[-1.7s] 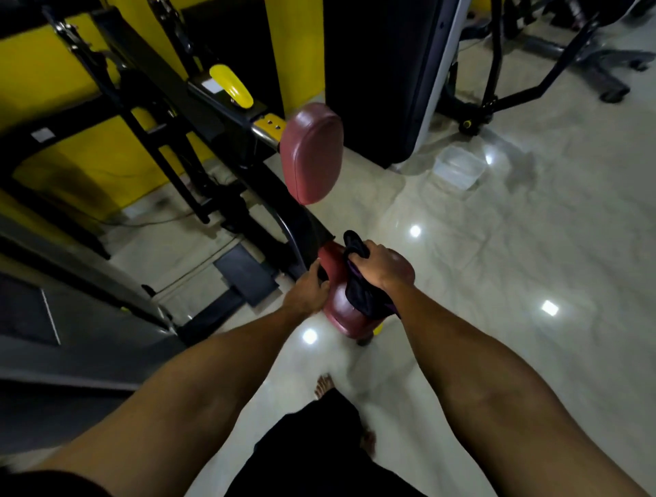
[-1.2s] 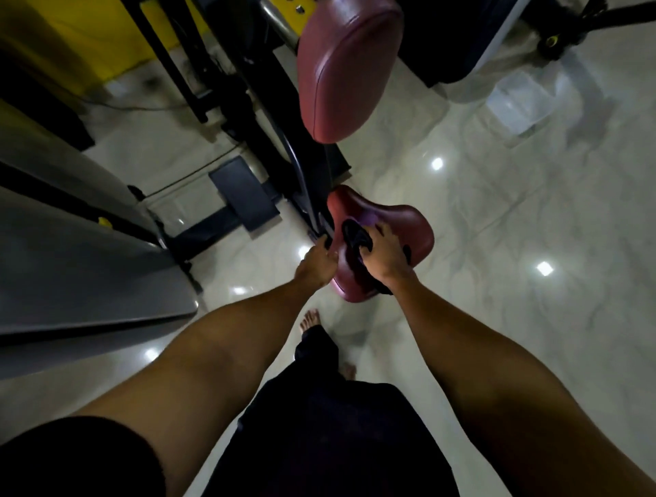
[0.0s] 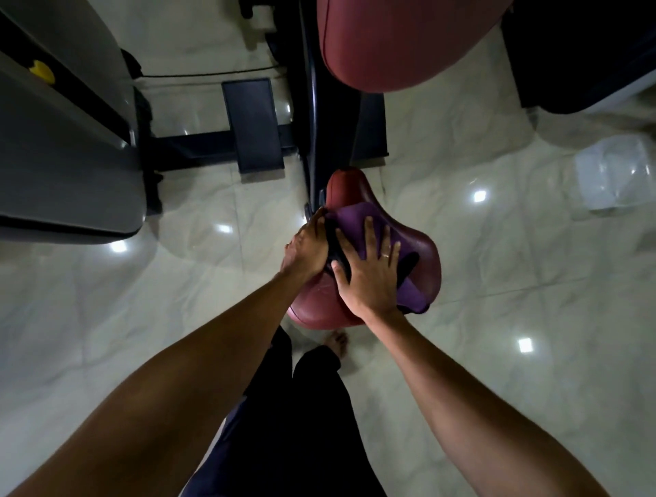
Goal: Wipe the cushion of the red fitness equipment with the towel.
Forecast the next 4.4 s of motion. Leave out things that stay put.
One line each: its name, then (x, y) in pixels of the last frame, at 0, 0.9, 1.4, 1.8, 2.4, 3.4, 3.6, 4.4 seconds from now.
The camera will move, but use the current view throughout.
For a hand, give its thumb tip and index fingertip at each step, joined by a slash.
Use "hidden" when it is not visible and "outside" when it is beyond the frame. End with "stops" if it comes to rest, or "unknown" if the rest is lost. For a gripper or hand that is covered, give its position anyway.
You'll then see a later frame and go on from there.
purple and black towel: (377, 251) (352, 187) (403, 234) (394, 254) (379, 263) (336, 284) (356, 271) (331, 272)
left hand: (322, 217)/(328, 216) (326, 222)/(321, 202) (325, 219)/(323, 201) (327, 224)/(324, 203) (316, 230)/(314, 224) (292, 264)/(287, 248) stops
right hand: (335, 262)/(341, 230) (327, 202)/(335, 166) (370, 228)/(394, 207) (365, 273)/(381, 239) (353, 278)/(371, 250) (313, 311)/(322, 282) (331, 286)/(348, 260) (305, 300)/(323, 270)

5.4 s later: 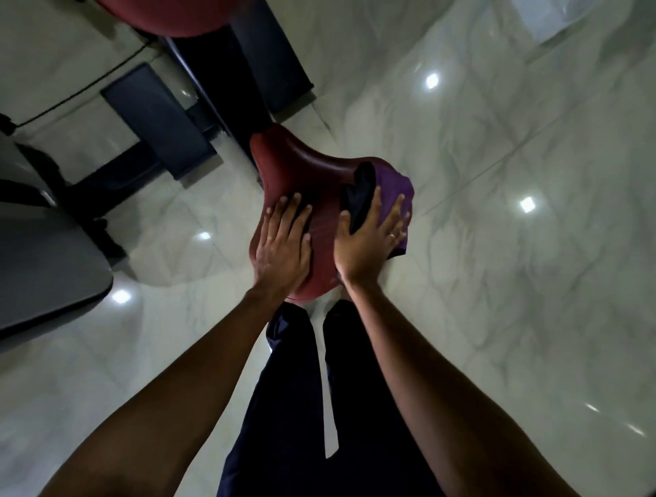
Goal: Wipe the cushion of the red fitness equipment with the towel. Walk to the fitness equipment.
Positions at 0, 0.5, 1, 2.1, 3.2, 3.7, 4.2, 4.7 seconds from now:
purple and black towel: (379, 201) (384, 200) (393, 199) (381, 171) (522, 214) outside outside outside
left hand: (304, 232)/(301, 205) (335, 197)/(335, 172) (343, 191)/(340, 161) (343, 194)/(337, 162) (454, 153)/(451, 121) outside outside outside
right hand: (344, 215)/(378, 195) (355, 209)/(391, 190) (386, 183)/(408, 178) (368, 176)/(390, 163) (520, 187)/(554, 161) outside outside outside

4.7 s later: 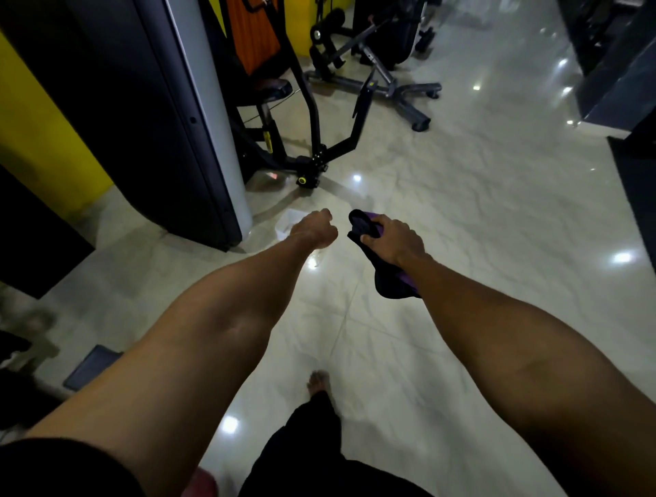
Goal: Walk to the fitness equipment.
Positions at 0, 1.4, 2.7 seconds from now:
purple and black towel: (381, 256) (321, 156) (292, 153)
left hand: (329, 224)/(326, 212) (288, 151)/(283, 151) (279, 158)/(274, 163)
right hand: (362, 233)/(373, 216) (306, 144)/(309, 139) (291, 146)/(291, 146)

